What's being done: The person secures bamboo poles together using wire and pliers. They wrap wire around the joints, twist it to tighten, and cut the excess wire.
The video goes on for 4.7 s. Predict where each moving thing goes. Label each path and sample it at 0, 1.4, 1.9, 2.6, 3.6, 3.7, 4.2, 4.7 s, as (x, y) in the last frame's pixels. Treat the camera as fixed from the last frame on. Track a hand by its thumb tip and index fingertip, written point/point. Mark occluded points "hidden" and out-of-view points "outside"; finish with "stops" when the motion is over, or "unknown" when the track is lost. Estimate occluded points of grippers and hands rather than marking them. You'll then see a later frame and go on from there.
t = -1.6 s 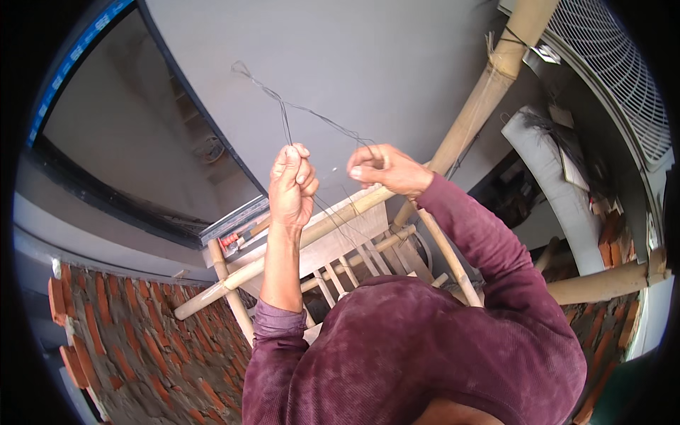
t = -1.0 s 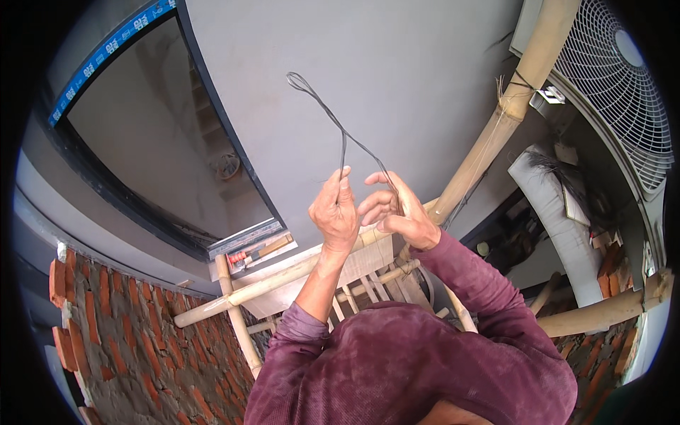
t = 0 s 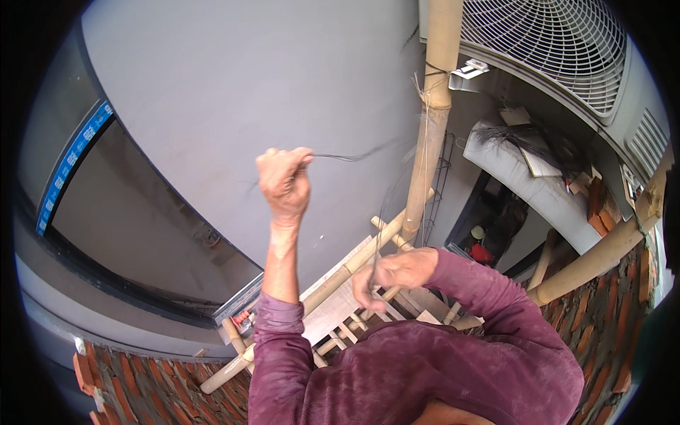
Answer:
dark tie wire strands: (372, 154) (407, 264) (401, 273) (359, 330) (435, 351) (443, 354) (468, 379) hidden
left hand: (306, 154)/(309, 155) (350, 346)/(359, 354) (312, 347)/(318, 356) (272, 348)/(262, 353) (419, 315)/(417, 317) (432, 327)/(430, 327) (440, 303)/(442, 302) (460, 285)/(470, 281)
right hand: (383, 278)/(373, 308) (453, 239)/(444, 233) (439, 244)/(437, 238) (452, 298)/(453, 311) (443, 382)/(440, 377) (450, 388)/(448, 381) outside (514, 363)/(515, 363)

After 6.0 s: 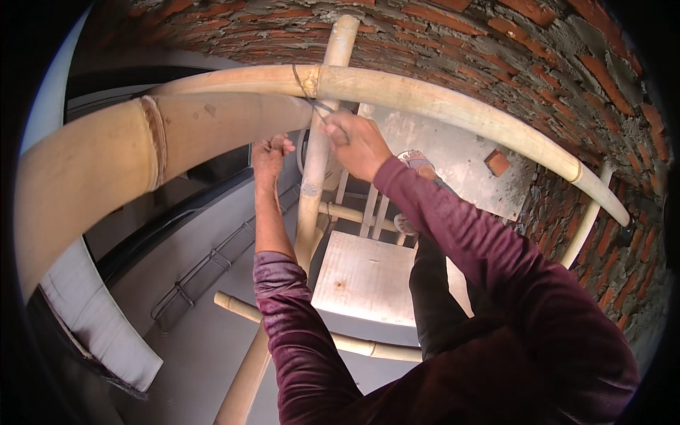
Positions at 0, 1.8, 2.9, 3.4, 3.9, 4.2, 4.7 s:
dark tie wire strands: (324, 109) (323, 112) (328, 111) (331, 114) (327, 112) (324, 123) (331, 112)
left hand: (282, 132)/(288, 138) (340, 136)/(340, 132) (337, 136)/(339, 131) (332, 138)/(332, 131) (332, 147)/(337, 145) (338, 147)/(336, 136) (359, 153)/(340, 142)
right hand: (333, 129)/(328, 129) (348, 146)/(352, 144) (351, 144)/(352, 144) (360, 146)/(360, 140) (350, 109)/(351, 110) (358, 131)/(347, 125) (377, 195)/(370, 178)

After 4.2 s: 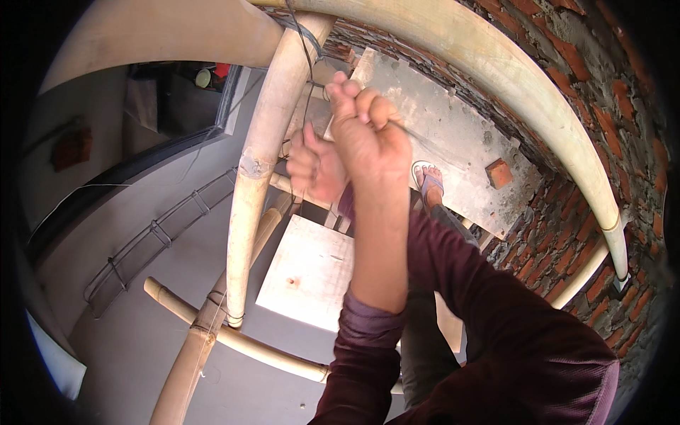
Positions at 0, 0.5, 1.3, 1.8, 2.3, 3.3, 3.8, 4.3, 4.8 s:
dark tie wire strands: (309, 58) (322, 36) hidden hidden hidden hidden hidden hidden hidden
left hand: (321, 97)/(322, 80) (352, 115)/(327, 90) unknown
right hand: (358, 84)/(343, 72) (361, 182)/(355, 157) unknown

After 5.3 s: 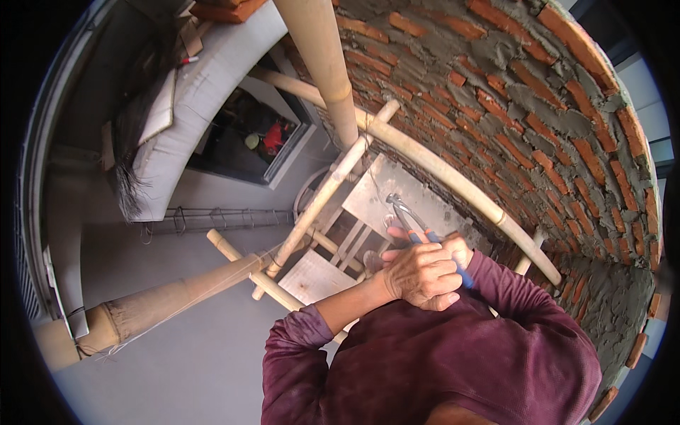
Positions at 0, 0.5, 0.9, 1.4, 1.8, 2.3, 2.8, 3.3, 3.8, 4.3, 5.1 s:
blue-handled pincer pliers: (416, 232) (415, 218) (403, 199) (383, 178) (384, 171) (377, 169) (377, 176) (381, 174) (379, 169) stops
left hand: (455, 298)/(445, 282) (329, 211)/(326, 208) (304, 201)/(297, 200) (312, 206)/(291, 201) (317, 212)/(292, 201) (307, 203)/(293, 196) (324, 212)/(315, 201) (372, 155)/(382, 152) (383, 154)/(377, 156) (373, 154)/(377, 160) (380, 161)/(373, 156)
right hand: (435, 250)/(390, 234) (415, 227)/(411, 222) (413, 217)/(405, 199) (397, 195)/(386, 179) (396, 194)/(383, 179) (385, 188)/(375, 177) (382, 184)/(374, 186) (393, 180)/(382, 185) (380, 187)/(382, 184) (388, 190)/(382, 184) (390, 172)/(377, 183)

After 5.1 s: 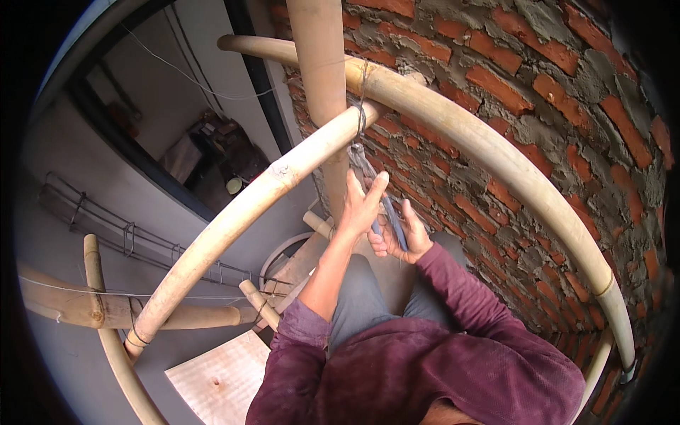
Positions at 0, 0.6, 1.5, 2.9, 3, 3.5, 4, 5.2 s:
blue-handled pincer pliers: (377, 194) (375, 189) (369, 187) (365, 186) (365, 186) (365, 186) (366, 193) (379, 180)
left hand: (386, 176)/(371, 172) (356, 186)/(352, 172) (358, 183)/(353, 170) (356, 187)/(351, 173) (357, 187)/(351, 172) (356, 186)/(351, 172) (356, 191)/(350, 176) (381, 155)/(384, 168)
right hand: (403, 203)/(374, 224) (384, 214)/(375, 203) (375, 215)/(377, 199) (369, 216)/(376, 188) (369, 217)/(376, 189) (369, 217)/(374, 188) (363, 226)/(361, 223) (391, 216)/(398, 201)

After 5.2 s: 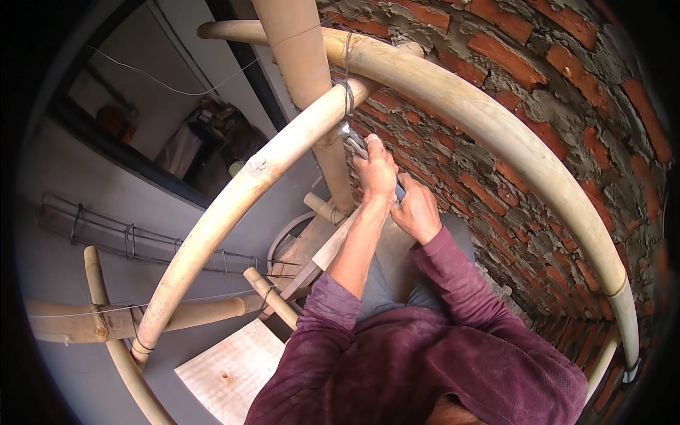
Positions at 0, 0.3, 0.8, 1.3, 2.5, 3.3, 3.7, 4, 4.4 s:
blue-handled pincer pliers: (374, 163) (372, 171) (371, 171) (371, 178) (378, 178) (356, 191) (366, 192) (363, 192) (375, 197)
left hand: (374, 135)/(379, 150) (383, 153)/(384, 157) (366, 137)/(379, 157) (370, 145)/(385, 149) (386, 164)/(375, 163) (361, 190)/(346, 179) (370, 175)/(367, 171) (364, 169)/(364, 163) (378, 173)/(366, 186)
right hand: (390, 201)/(397, 185) (375, 219)/(379, 215) (390, 217)/(389, 190) (397, 224)/(382, 221) (409, 213)/(378, 224) (364, 244)/(346, 226) (382, 233)/(357, 220) (389, 214)/(354, 211) (390, 230)/(361, 222)

